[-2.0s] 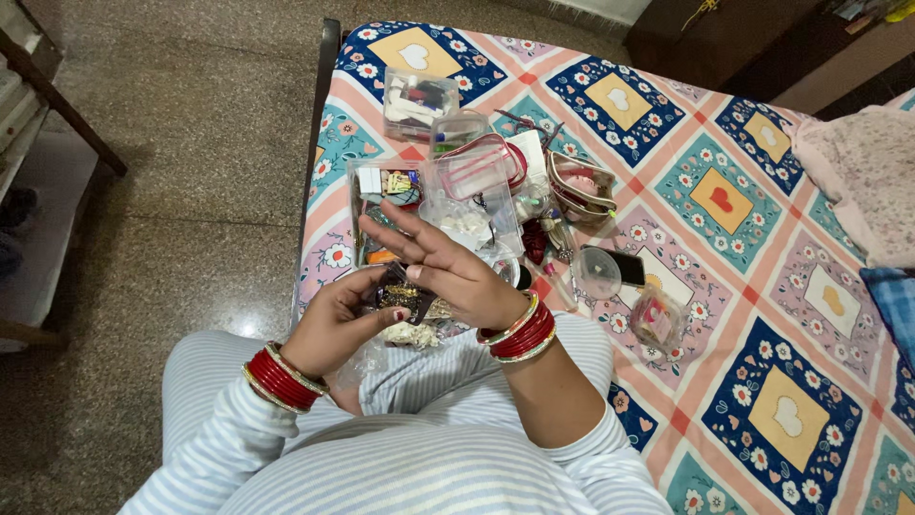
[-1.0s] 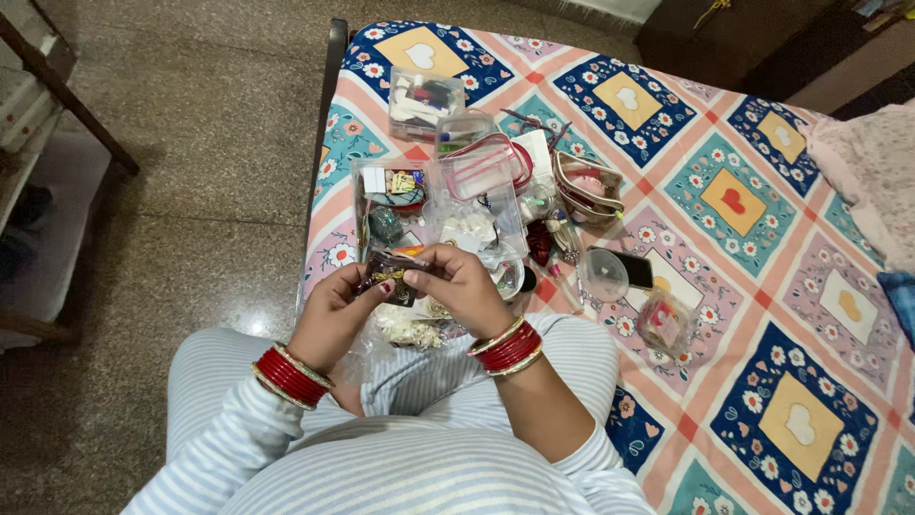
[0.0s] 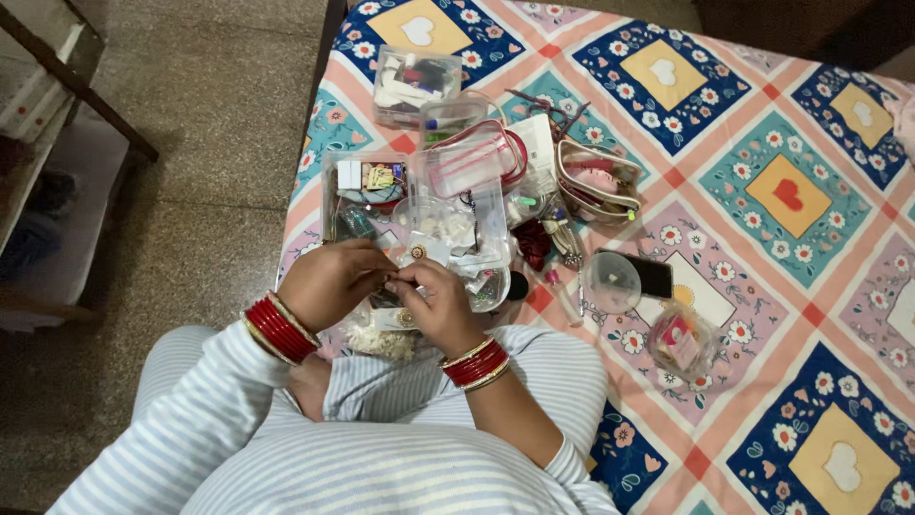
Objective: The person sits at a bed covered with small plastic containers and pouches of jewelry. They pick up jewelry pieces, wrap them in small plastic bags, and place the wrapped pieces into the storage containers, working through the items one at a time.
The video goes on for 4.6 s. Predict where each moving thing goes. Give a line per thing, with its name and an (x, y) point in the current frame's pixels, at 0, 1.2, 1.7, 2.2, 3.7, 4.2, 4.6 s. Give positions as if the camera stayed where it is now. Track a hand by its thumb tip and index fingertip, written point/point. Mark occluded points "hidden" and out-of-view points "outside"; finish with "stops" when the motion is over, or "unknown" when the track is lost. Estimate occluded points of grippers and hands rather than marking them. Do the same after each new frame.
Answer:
dark card of gold jewelry: (389, 285) (401, 324) (392, 330) (401, 318) hidden (380, 281) (397, 272)
small clear plastic wrapper: (360, 318) (352, 284) (376, 300) (367, 297) (385, 304) (376, 287) (396, 276)
left hand: (385, 280)/(390, 270) (330, 220)/(327, 224) (366, 295)/(365, 280) (334, 291)/(328, 278) (360, 285)/(383, 245) (432, 332)/(444, 303) (447, 346)/(472, 312)
right hand: (395, 285)/(395, 279) (383, 288)/(377, 291) (382, 297)/(382, 298) (399, 281)/(408, 287) (399, 293)/(401, 288) (392, 317)/(396, 285) (421, 291)/(409, 270)

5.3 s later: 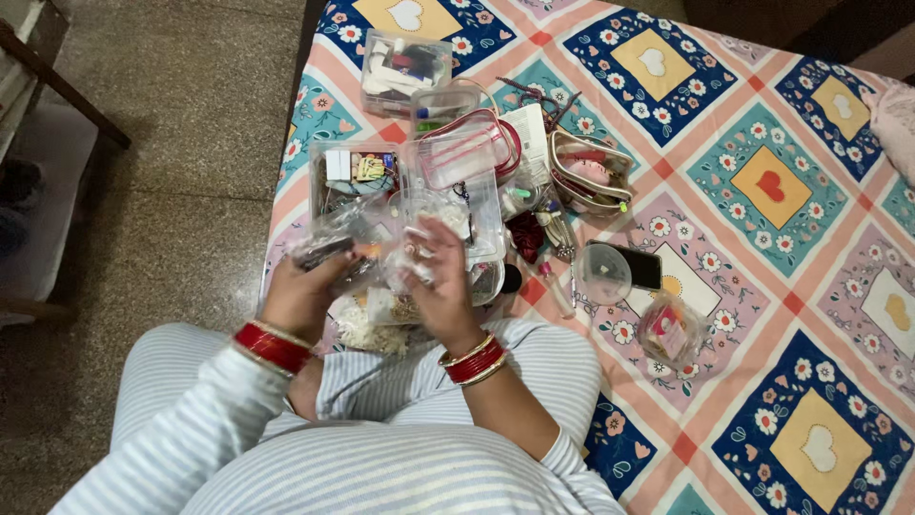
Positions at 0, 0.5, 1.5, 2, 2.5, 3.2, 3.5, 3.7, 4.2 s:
dark card of gold jewelry: (325, 252) (451, 251) (468, 232) (445, 238) (445, 232) (418, 263) stops
small clear plastic wrapper: (350, 243) (450, 251) (471, 228) (445, 238) (446, 228) (418, 262) stops
white card with gold earring: hidden hidden (357, 256) (371, 248) (385, 241) (375, 251) (373, 250) (374, 246) (376, 243)
left hand: (344, 254)/(350, 241) (445, 238)/(438, 198) (368, 223)/(376, 235) (397, 261)/(389, 266) (389, 241)/(383, 244) (366, 265)/(372, 255) (363, 262)/(369, 259) (367, 258)/(372, 263) (369, 253)/(370, 267)
right hand: (404, 273)/(427, 228) (441, 255)/(444, 230) (471, 239)/(478, 214) (457, 241)/(462, 236) (452, 231)/(457, 226) (426, 248)/(435, 264) (438, 247)/(445, 235) (434, 243)/(437, 230) (423, 252)/(431, 254)

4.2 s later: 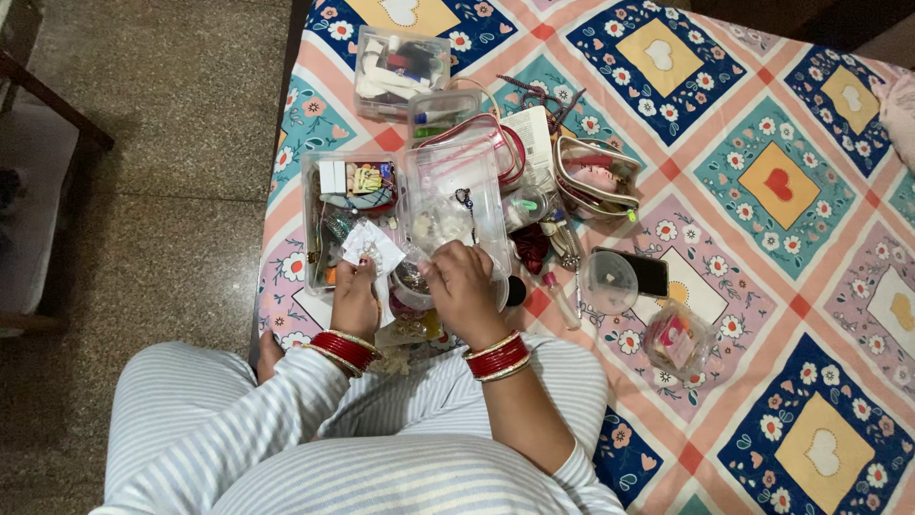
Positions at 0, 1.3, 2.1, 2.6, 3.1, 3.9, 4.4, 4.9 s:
dark card of gold jewelry: (412, 275) hidden hidden hidden (435, 260) (430, 270) hidden hidden
small clear plastic wrapper: (412, 272) hidden hidden hidden hidden (430, 269) hidden hidden
white card with gold earring: (372, 250) (373, 248) (380, 260) (382, 256) (391, 250) (368, 260) (400, 255) (431, 273)
round clear plastic tub: (412, 285) (424, 268) (431, 266) (426, 271) (429, 263) (434, 259) (429, 274) (433, 281)
left hand: (365, 261)/(366, 275) (365, 261)/(372, 254) (372, 269)/(378, 266) (374, 266)/(380, 267) (382, 259)/(382, 261) (359, 222)/(373, 227) (392, 248)/(378, 225) (429, 265)/(422, 247)
right hand: (421, 264)/(429, 265) (415, 304)/(425, 281) (431, 265)/(438, 267) (438, 253)/(439, 249) (449, 258)/(452, 264) (463, 236)/(470, 222) (438, 273)/(442, 259) (447, 262)/(460, 248)

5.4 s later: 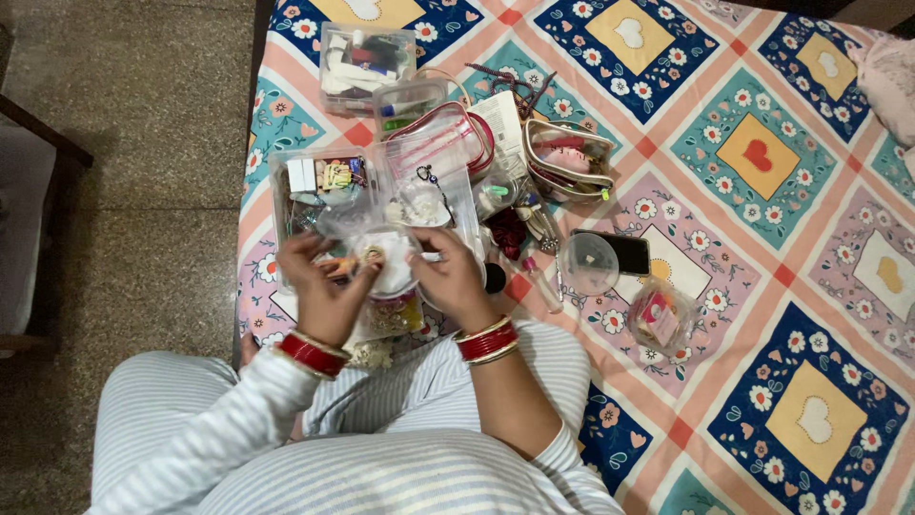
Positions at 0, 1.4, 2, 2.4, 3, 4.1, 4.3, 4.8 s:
clear plastic pouch: (420, 205) (428, 253) (396, 276) (369, 247) (373, 247) (374, 251) (376, 251) (385, 263)
white cotton wad: hidden (421, 217) (381, 245) (351, 247) (360, 252) (360, 249) (357, 248) (384, 248)
left hand: (371, 267)/(319, 239) (364, 264)/(355, 255) (361, 263)/(363, 236) (328, 233)/(336, 235) (330, 233)/(337, 235) (334, 237)/(339, 239) (324, 234)/(338, 236) (353, 253)/(362, 252)
right hand: (410, 255)/(408, 231) (447, 216)/(442, 217) (409, 236)/(406, 234) (407, 255)/(398, 242) (403, 254)/(400, 248) (400, 245)/(397, 241) (412, 241)/(422, 236) (374, 276)/(373, 252)

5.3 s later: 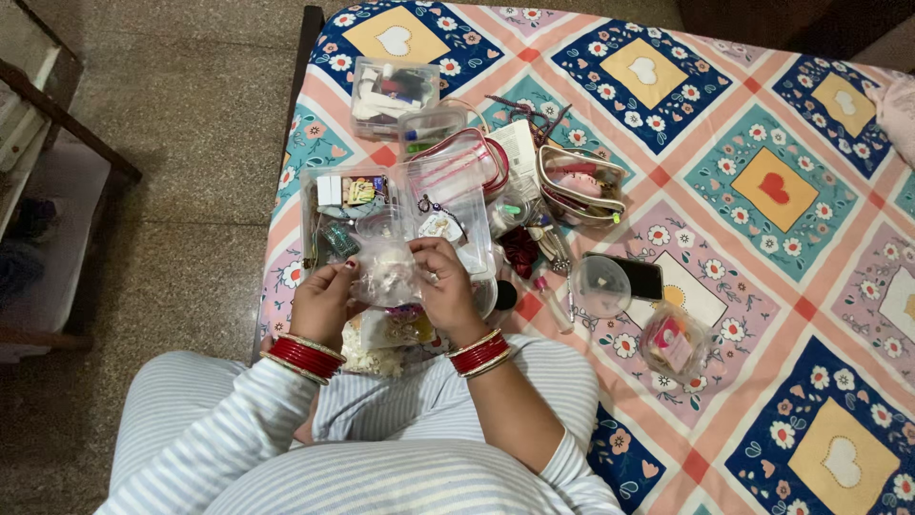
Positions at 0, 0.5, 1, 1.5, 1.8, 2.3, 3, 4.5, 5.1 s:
clear plastic pouch: (385, 272) (378, 270) (370, 326) (374, 313) (372, 311) (355, 324) (327, 394) (343, 404) (356, 404)
white cotton wad: (396, 265) (444, 238) (407, 259) (396, 263) (393, 264) (367, 253) (319, 322) (308, 327) (341, 329)
silver ring with red stone: hidden hidden hidden hidden hidden hidden (325, 359) (308, 352) (335, 334)
left hand: (350, 266)/(359, 270) (336, 265)/(347, 267) (386, 290)/(375, 248) (369, 269)/(386, 269) (362, 268)/(380, 266) (346, 278)/(356, 273) (316, 323)/(336, 320) (325, 343)/(326, 302) (344, 349)/(347, 316)
right hand: (404, 273)/(407, 263) (463, 242)/(458, 240) (421, 260)/(419, 257) (433, 265)/(414, 246) (439, 271)/(432, 239) (432, 267)/(433, 249) (321, 391)/(320, 367) (314, 347)/(294, 308) (332, 329)/(329, 314)

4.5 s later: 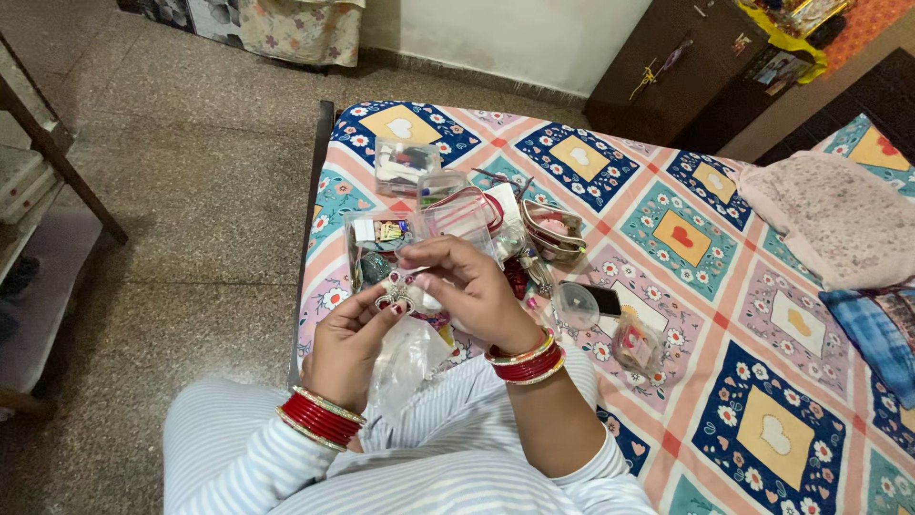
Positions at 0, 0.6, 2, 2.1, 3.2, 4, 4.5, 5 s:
clear plastic pouch: (406, 363) (409, 371) (422, 397) (422, 397) (413, 398) (403, 388) (399, 377) (395, 361)
white cotton wad: (399, 289) (407, 304) (418, 316) (419, 318) (422, 316) (410, 308) (407, 297) (405, 293)
silver ring with red stone: (397, 308) (394, 316) (413, 332) (413, 332) (405, 330) (393, 317) (388, 311) (371, 296)
silver ring with red stone: (395, 278) hidden (421, 306) (422, 308) (421, 302) (394, 292) (413, 295) (432, 298)
left hand: (397, 313)/(393, 287) (403, 325)/(401, 304) (415, 339)/(409, 311) (415, 340)/(410, 311) (416, 344)/(411, 310) (403, 332)/(400, 304) (395, 325)/(397, 298) (380, 304)/(381, 292)
right hand: (423, 284)/(412, 259) (412, 293)/(406, 287) (431, 323)/(437, 314) (431, 323)/(437, 315) (444, 317)/(451, 316) (430, 316)/(428, 304) (431, 303)/(428, 292) (444, 299)/(441, 289)

